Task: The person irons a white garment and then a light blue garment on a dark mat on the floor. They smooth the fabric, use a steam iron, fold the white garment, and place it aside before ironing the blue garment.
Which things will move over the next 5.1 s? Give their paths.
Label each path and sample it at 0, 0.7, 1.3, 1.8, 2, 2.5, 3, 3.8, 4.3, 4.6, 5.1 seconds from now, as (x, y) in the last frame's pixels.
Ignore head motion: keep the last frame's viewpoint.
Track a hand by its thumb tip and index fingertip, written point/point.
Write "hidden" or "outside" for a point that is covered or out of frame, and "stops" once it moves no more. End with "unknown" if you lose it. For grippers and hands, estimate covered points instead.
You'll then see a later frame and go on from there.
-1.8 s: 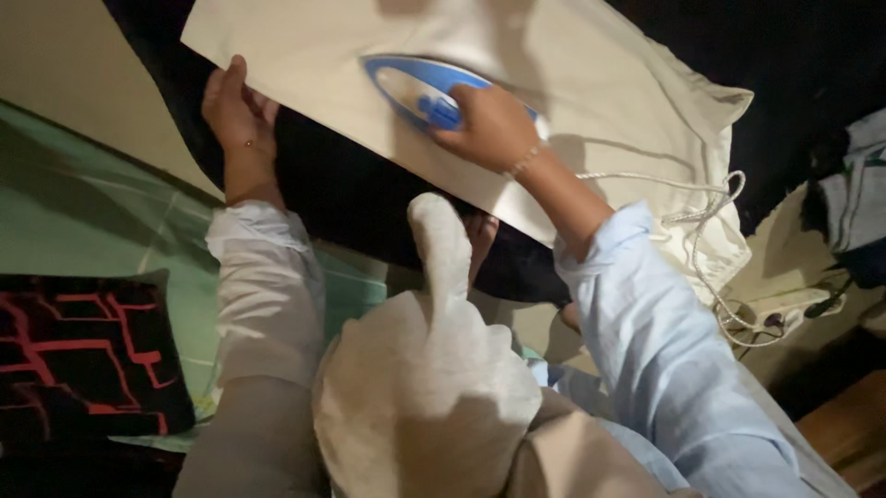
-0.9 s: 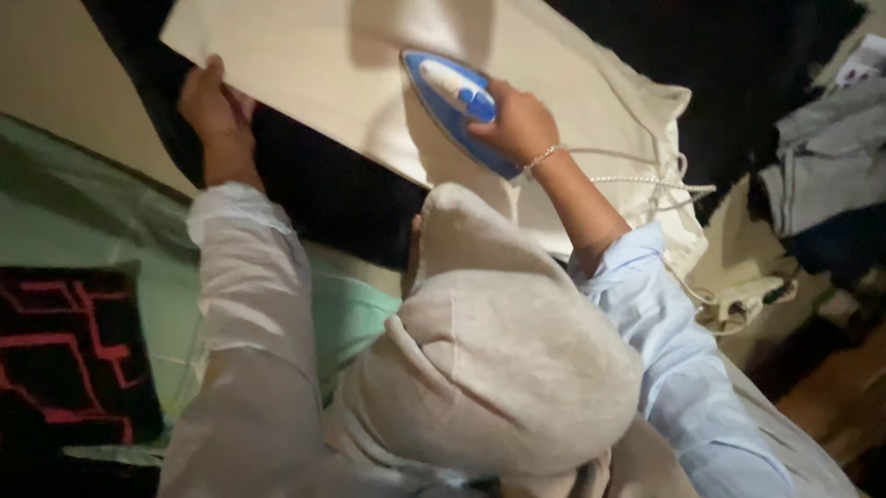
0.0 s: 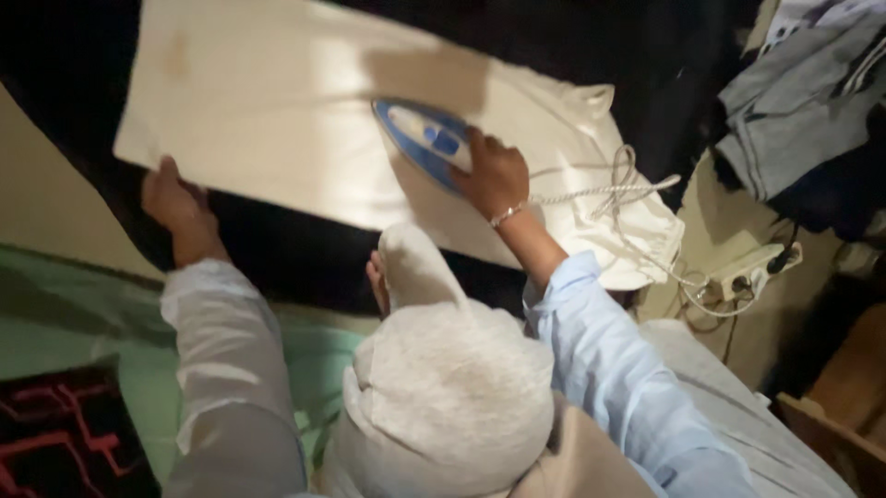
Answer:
blue and white steam iron: (432, 142) (432, 100) (447, 94) (439, 89) (453, 87) (484, 29) (520, 56) (465, 84) (376, 139) (413, 93) (444, 79)
left hand: (167, 159)/(171, 149) (294, 186)/(236, 164) (314, 178)/(251, 146) (310, 167)/(252, 140) (307, 177)/(250, 149) (306, 178)/(250, 149) (306, 172)/(251, 142) (303, 171)/(244, 141) (298, 176)/(239, 141) (224, 72)/(219, 46) outside
right hand: (453, 168)/(468, 128) (445, 122)/(462, 65) (459, 117)/(475, 60) (455, 110)/(468, 60) (471, 93)/(485, 59) (512, 36)/(516, 23) (564, 79)/(546, 70) (475, 93)/(489, 72) (397, 149)/(399, 131) (426, 107)/(437, 84) (462, 96)/(468, 76)

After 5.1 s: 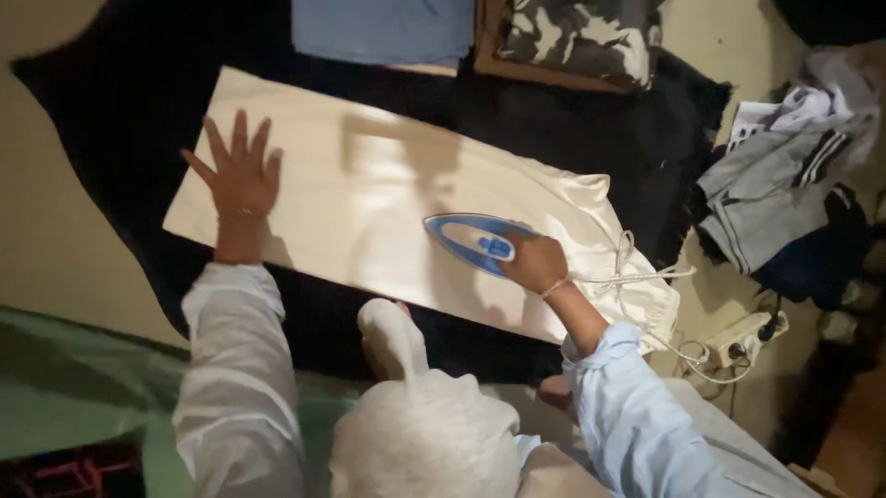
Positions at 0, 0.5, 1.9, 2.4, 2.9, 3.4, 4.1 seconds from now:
blue and white steam iron: (483, 245) (388, 225) (402, 179) (333, 158) (407, 179) (497, 208) (497, 214)
left hand: (283, 160)/(272, 130) (260, 151)/(254, 120) (292, 153)/(275, 116) (266, 160)/(262, 112) (289, 154)/(260, 111) (362, 178)/(355, 160) (285, 168)/(278, 137)
right hand: (499, 260)/(503, 243) (403, 242)/(409, 225) (425, 193)/(430, 174) (347, 166)/(355, 146) (431, 188)/(434, 171) (514, 219)/(522, 201) (514, 224)/(522, 206)

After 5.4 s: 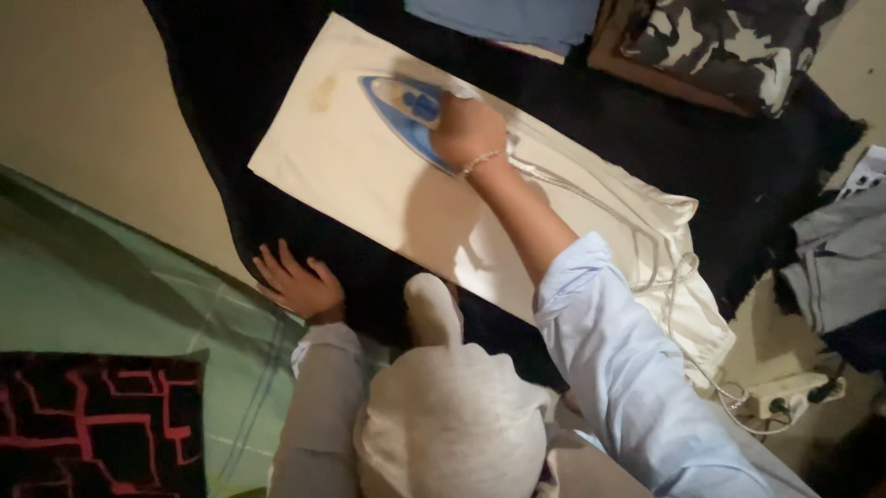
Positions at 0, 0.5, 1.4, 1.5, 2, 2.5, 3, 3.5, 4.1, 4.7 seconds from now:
blue and white steam iron: (418, 120) (541, 184) (519, 239) (510, 258) (548, 227) (537, 250) (555, 264) (615, 260) (538, 287) (603, 245)
right hand: (445, 125)/(447, 112) (564, 195)/(570, 179) (536, 258)/(543, 243) (526, 272)/(531, 260) (563, 244)/(578, 224) (549, 274)/(562, 250) (567, 286)/(580, 265) (626, 276)/(642, 262) (553, 304)/(552, 286) (606, 262)/(622, 258)

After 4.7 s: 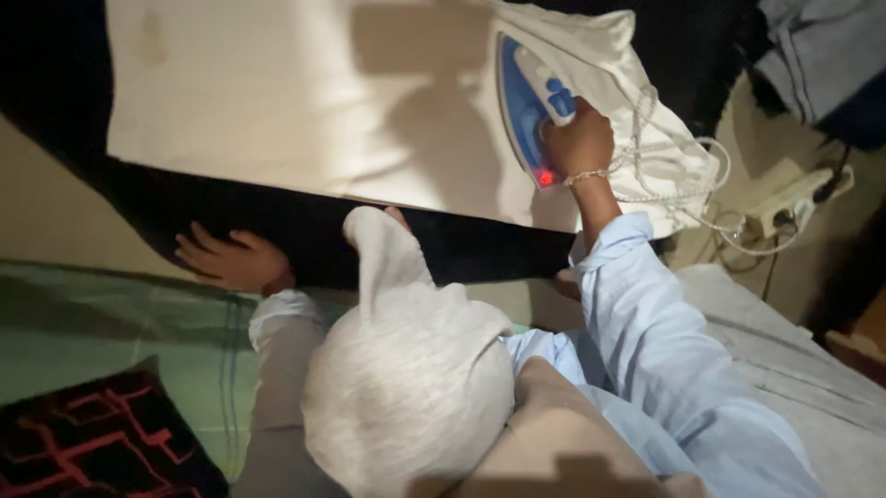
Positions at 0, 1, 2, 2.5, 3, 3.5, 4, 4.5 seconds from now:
blue and white steam iron: (536, 104) (287, 169) (346, 71) (420, 174) hidden hidden hidden hidden
left hand: (227, 230)/(193, 223) (227, 241)/(187, 233) (227, 243)/(190, 234) (224, 234)/(187, 224) (190, 232)/(153, 229) (193, 198)/(194, 196) (224, 157)/(210, 146) (215, 152)/(195, 132)
right hand: (543, 123)/(562, 111) (304, 179)/(301, 159) (380, 82)/(375, 55) (450, 181)/(445, 153) unknown

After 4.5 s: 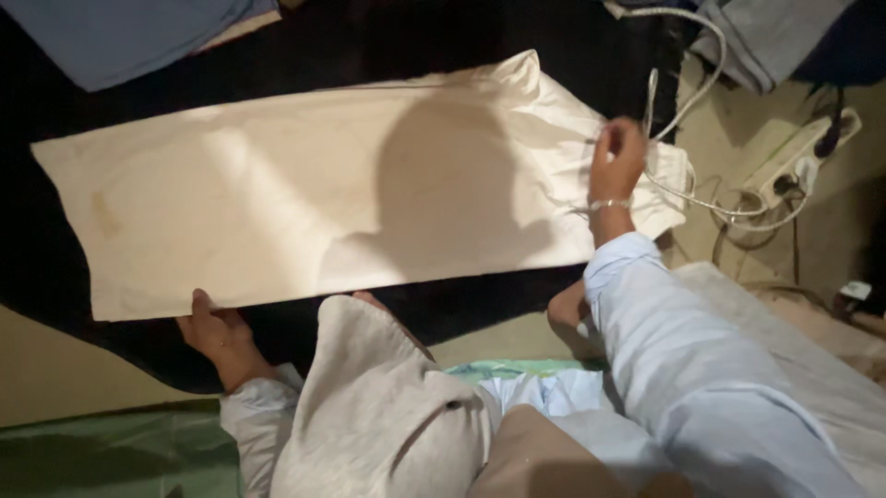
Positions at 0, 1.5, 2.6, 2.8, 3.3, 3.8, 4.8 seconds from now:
white trousers: (367, 191) (377, 214) (379, 211) (377, 212) (373, 212) (371, 217) (359, 213)
left hand: (201, 292)/(181, 280) (145, 230)/(148, 211) (138, 174)/(80, 162) (135, 174)/(86, 163) (129, 175)/(78, 165) (135, 179)/(77, 167) (88, 208)/(33, 214)
right hand: (607, 127)/(616, 117) (559, 175)/(552, 164) (640, 124)/(661, 135) (634, 124)/(632, 145) (644, 129)/(662, 135) (658, 111)/(657, 131) (542, 144)/(574, 147)

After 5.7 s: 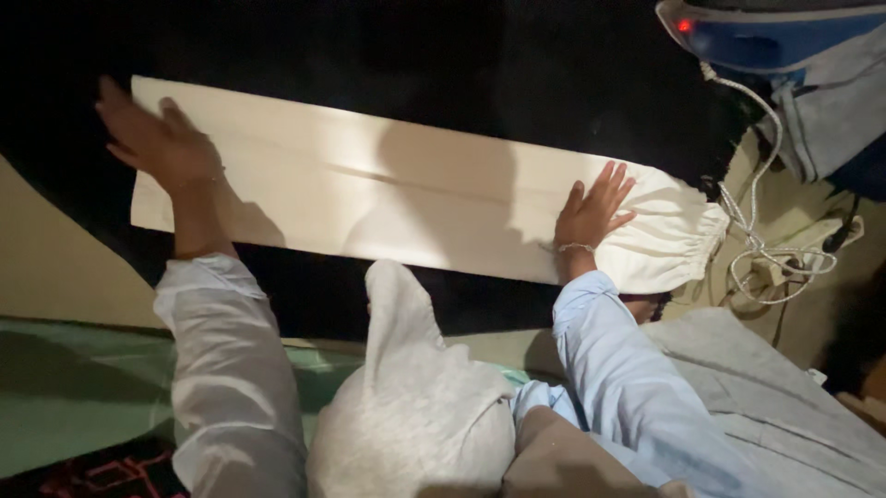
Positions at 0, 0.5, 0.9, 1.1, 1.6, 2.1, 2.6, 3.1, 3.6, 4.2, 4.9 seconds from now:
white trousers: (415, 194) (416, 184) (434, 176) (444, 183) (554, 204) (559, 225) (560, 223) (552, 221) (557, 212) stops
left hand: (172, 105)/(125, 78) (161, 87)/(116, 83) (181, 89)/(141, 87) (199, 95)/(165, 104) (557, 214)/(544, 196) (432, 130)/(427, 125) (436, 125)/(417, 135) (456, 198)/(456, 154) (455, 225)/(467, 187) (441, 176)/(446, 142) (411, 123)/(412, 119)
right hand: (578, 178)/(612, 160) (570, 179)/(604, 157) (398, 172)/(421, 120) (402, 172)/(424, 124) (591, 199)/(551, 176) (588, 210)/(564, 198) (582, 207)/(553, 197) (563, 208)/(577, 193) (572, 209)/(593, 180) (528, 194)/(566, 164) (560, 180)/(582, 167)

